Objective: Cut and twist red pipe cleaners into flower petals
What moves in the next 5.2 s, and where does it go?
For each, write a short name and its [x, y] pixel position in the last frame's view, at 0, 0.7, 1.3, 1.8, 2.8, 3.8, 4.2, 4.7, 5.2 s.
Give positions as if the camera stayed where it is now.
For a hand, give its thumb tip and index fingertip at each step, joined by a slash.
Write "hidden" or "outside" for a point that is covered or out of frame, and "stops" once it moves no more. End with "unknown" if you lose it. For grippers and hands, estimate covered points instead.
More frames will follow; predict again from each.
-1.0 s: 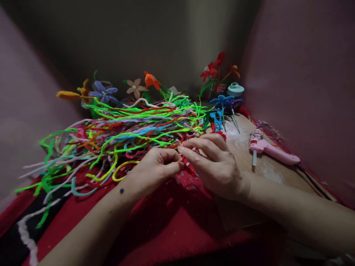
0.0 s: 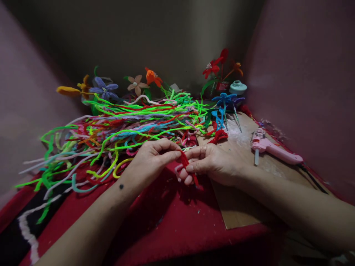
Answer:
red pipe cleaner petal: [186, 162] [183, 157] [183, 161] [186, 161] [184, 170] [189, 153] [193, 155] [196, 154] [197, 155]
left hand: [182, 154]/[185, 156] [182, 149]/[180, 159] [183, 154]/[184, 157] [185, 157]/[185, 164] [187, 156]/[187, 159] [192, 158]/[188, 161] [195, 162]/[193, 174] [201, 162]/[198, 169] [201, 168]/[197, 149]
right hand: [185, 171]/[183, 167] [184, 163]/[176, 155] [182, 163]/[181, 170] [183, 168]/[184, 171] [183, 166]/[185, 174] [190, 147]/[193, 155] [192, 147]/[194, 150] [195, 144]/[200, 146] [195, 141]/[199, 140]

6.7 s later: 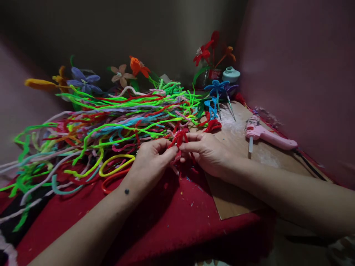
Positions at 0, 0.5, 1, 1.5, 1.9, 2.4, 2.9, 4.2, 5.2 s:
red pipe cleaner petal: [180, 138] [180, 142] [182, 139] [180, 147] [184, 148] [183, 151] [183, 147] stops
left hand: [180, 148]/[179, 156] [181, 154]/[181, 159] [184, 147]/[184, 156] [180, 149]/[186, 147] [179, 149]/[182, 146] [178, 158]/[177, 166] [181, 165]/[180, 168] [182, 151]/[175, 156] [188, 156]/[178, 150]
right hand: [179, 152]/[176, 144] [180, 157]/[176, 153] [178, 142]/[179, 144] [183, 139]/[186, 140] [180, 146]/[184, 146] [178, 152]/[184, 154] [179, 158]/[182, 159] [178, 145]/[181, 147] [178, 139]/[180, 145]

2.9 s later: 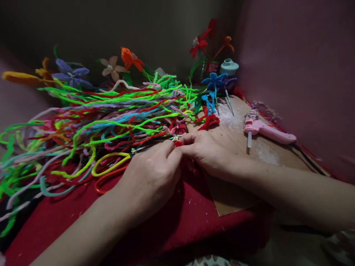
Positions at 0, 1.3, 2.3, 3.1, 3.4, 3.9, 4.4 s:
red pipe cleaner petal: [179, 144] [178, 142] [177, 143] [180, 143] [180, 144] [173, 130] [170, 130]
left hand: [177, 162]/[176, 166] [177, 148]/[170, 153] [184, 153]/[174, 147] [181, 153]/[178, 153] [185, 150]/[179, 159] [171, 140]/[168, 142] [170, 145]/[167, 144]
right hand: [175, 155]/[178, 157] [173, 141]/[176, 144] [173, 136]/[176, 141] [176, 132]/[182, 141] [176, 136]/[179, 142] [172, 147]/[179, 154] [174, 135]/[178, 134]

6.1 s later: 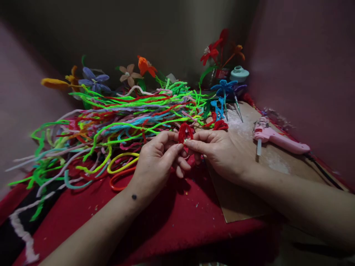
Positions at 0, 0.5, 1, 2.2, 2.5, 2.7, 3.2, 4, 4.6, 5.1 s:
red pipe cleaner petal: [185, 134] [185, 134] [190, 142] [186, 145] [184, 150] [185, 150] [183, 150] [182, 152] [186, 138] [191, 132]
left hand: [185, 145]/[185, 144] [182, 143]/[185, 143] [190, 151]/[187, 152] [184, 142]/[182, 140] [185, 143]/[183, 149] [187, 147]/[184, 149] [183, 145]/[182, 145] [182, 147]/[180, 153] [187, 153]/[184, 160] [174, 134]/[175, 141]
right hand: [185, 142]/[190, 153] [185, 141]/[188, 150] [188, 134]/[191, 141] [182, 147]/[187, 155] [180, 153]/[182, 160] [180, 154]/[186, 156] [179, 155]/[183, 165] [180, 157]/[181, 167] [184, 145]/[190, 150] [186, 140]/[190, 141]

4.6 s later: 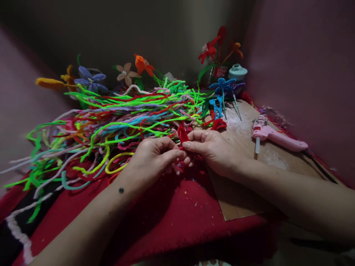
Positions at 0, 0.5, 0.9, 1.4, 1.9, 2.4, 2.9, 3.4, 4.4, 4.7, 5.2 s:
red pipe cleaner petal: [184, 137] [189, 131] [188, 139] [185, 134] [179, 145] [179, 149] [176, 156] [180, 156] [179, 156] [179, 154] [181, 150]
left hand: [185, 152]/[182, 160] [172, 134]/[173, 141] [193, 152]/[190, 156] [186, 145]/[181, 144] [180, 143]/[173, 146] [183, 149]/[182, 151] [180, 145]/[177, 149] [184, 151]/[180, 155] [183, 152]/[179, 158] [183, 152]/[181, 156] [185, 148]/[183, 153]
right hand: [182, 145]/[188, 149] [184, 139]/[188, 141] [183, 143]/[190, 148] [183, 141]/[191, 148] [177, 153]/[186, 159] [179, 159]/[184, 164] [179, 149]/[180, 162] [184, 157]/[181, 167] [186, 157]/[184, 165] [181, 159]/[182, 163] [182, 157]/[186, 163]

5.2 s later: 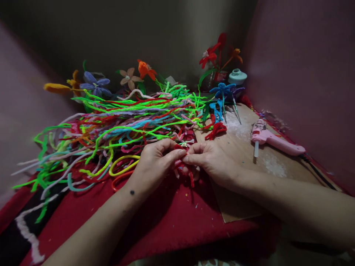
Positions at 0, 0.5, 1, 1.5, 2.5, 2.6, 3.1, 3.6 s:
red pipe cleaner petal: [183, 154] [185, 161] [188, 165] [186, 145] [185, 147] [184, 149] [183, 155] [182, 160]
left hand: [187, 152]/[185, 156] [187, 153]/[184, 157] [185, 154]/[184, 158] [184, 155]/[181, 160] [182, 150]/[181, 153] [180, 147]/[179, 149] [182, 151]/[183, 151] [182, 153]/[183, 158]
right hand: [184, 161]/[187, 166] [180, 164]/[181, 171] [180, 166]/[185, 173] [182, 151]/[188, 159] [183, 156]/[187, 163] [183, 157]/[186, 165] [182, 162]/[187, 171] [181, 167]/[181, 175]

